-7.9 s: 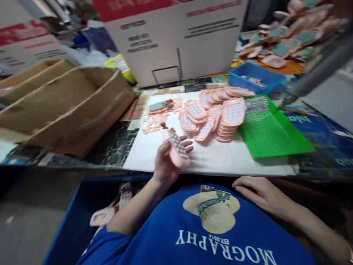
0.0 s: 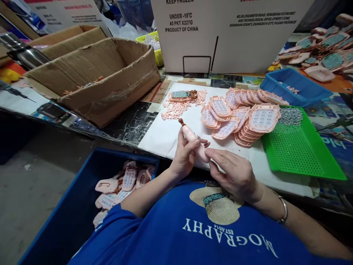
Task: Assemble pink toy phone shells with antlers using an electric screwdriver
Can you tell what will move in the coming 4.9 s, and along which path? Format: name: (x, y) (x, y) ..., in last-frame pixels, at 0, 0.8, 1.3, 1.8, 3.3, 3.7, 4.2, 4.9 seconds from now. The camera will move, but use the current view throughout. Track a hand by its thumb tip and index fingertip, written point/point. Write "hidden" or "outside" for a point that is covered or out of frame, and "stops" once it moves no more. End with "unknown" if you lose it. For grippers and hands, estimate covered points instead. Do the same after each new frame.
pink toy phone with brown antlers: (195, 143) (194, 152) (194, 154) (197, 157) (200, 155) (201, 155) (201, 153) (197, 162)
left hand: (201, 139)/(191, 128) (200, 152)/(190, 132) (204, 166)/(194, 142) (205, 169)/(196, 141) (207, 172)/(199, 140) (209, 176)/(201, 139) (210, 178)/(201, 139) (204, 164)/(197, 152)
right hand: (213, 162)/(203, 153) (210, 172)/(200, 162) (211, 176)/(204, 170) (213, 177)/(212, 174) (216, 175)/(212, 174) (215, 177)/(212, 172) (213, 176)/(211, 171) (212, 183)/(206, 180)

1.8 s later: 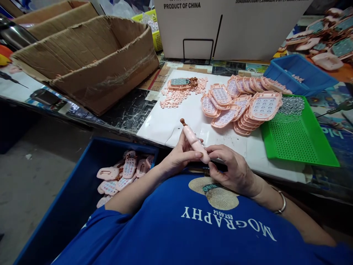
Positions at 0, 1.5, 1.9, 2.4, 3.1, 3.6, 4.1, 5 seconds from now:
pink toy phone with brown antlers: (195, 143) (199, 141) (199, 141) (199, 139) (195, 148) (196, 145) (202, 135) (200, 126)
left hand: (203, 155)/(195, 129) (205, 157)/(198, 127) (207, 161)/(200, 127) (208, 163)/(200, 126) (202, 150)/(196, 139) (203, 150)/(196, 137) (205, 130)/(206, 131) (198, 118)/(203, 122)
right hand: (211, 163)/(209, 158) (213, 161)/(210, 158) (213, 162)/(210, 156) (211, 161)/(209, 156) (210, 167)/(204, 164) (213, 167)/(206, 163) (347, 124)/(352, 119) unknown

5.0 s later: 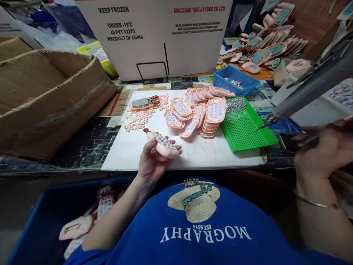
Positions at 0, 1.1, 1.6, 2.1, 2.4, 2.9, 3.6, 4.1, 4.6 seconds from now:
left hand: (157, 139)/(166, 138) (154, 135)/(166, 137) (152, 135)/(166, 136) (153, 137)/(162, 136) (156, 138)/(162, 137) (155, 137)/(162, 136) (151, 139)/(161, 140) stops

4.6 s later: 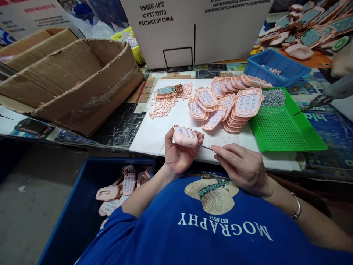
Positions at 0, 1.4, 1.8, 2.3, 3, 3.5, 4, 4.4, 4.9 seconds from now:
pink toy phone with brown antlers: (185, 137) (186, 136) (186, 137) (186, 138) (195, 141) (191, 141) (188, 140) (188, 140) (193, 138)
left hand: (174, 128)/(193, 128) (174, 126)/(189, 127) (175, 127)/(190, 128) (175, 128)/(196, 128) (186, 133)/(198, 133) (185, 136)/(192, 130) (184, 138)/(187, 130) (189, 137)/(190, 131) (201, 145)/(173, 123)
right hand: (219, 156)/(211, 148) (223, 155)/(212, 147) (219, 158)/(209, 150) (219, 158)/(210, 149) (217, 159)/(210, 151) (215, 157)/(208, 146) (210, 155)/(199, 141) (210, 154)/(199, 141) (210, 152)/(202, 143)

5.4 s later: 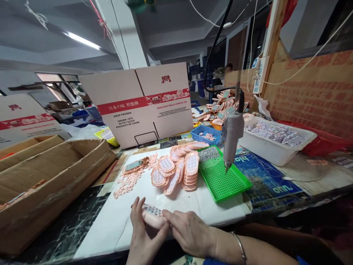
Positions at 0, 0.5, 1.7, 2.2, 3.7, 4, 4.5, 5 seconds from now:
pink toy phone with brown antlers: (154, 216) (156, 217) (152, 218) (137, 218) (125, 226) (126, 224) (126, 222) (129, 209)
thin metal prying tool: hidden hidden hidden (176, 207) (161, 189) (161, 189) (161, 189) hidden
pink keypad front shell: hidden hidden hidden hidden (134, 223) (130, 221) (132, 218) (138, 188)
left hand: (163, 215)/(144, 198) (167, 222)/(149, 200) (169, 229)/(144, 197) (147, 231)/(126, 200) (111, 243)/(146, 204) (116, 234)/(146, 205) (115, 232)/(145, 207) (116, 218)/(139, 196)
right hand: (172, 228)/(161, 212) (172, 231)/(160, 214) (169, 229)/(157, 213) (183, 211)/(177, 200) (132, 240)/(123, 224) (129, 240)/(117, 220) (133, 239)/(118, 206) (138, 209)/(132, 174)

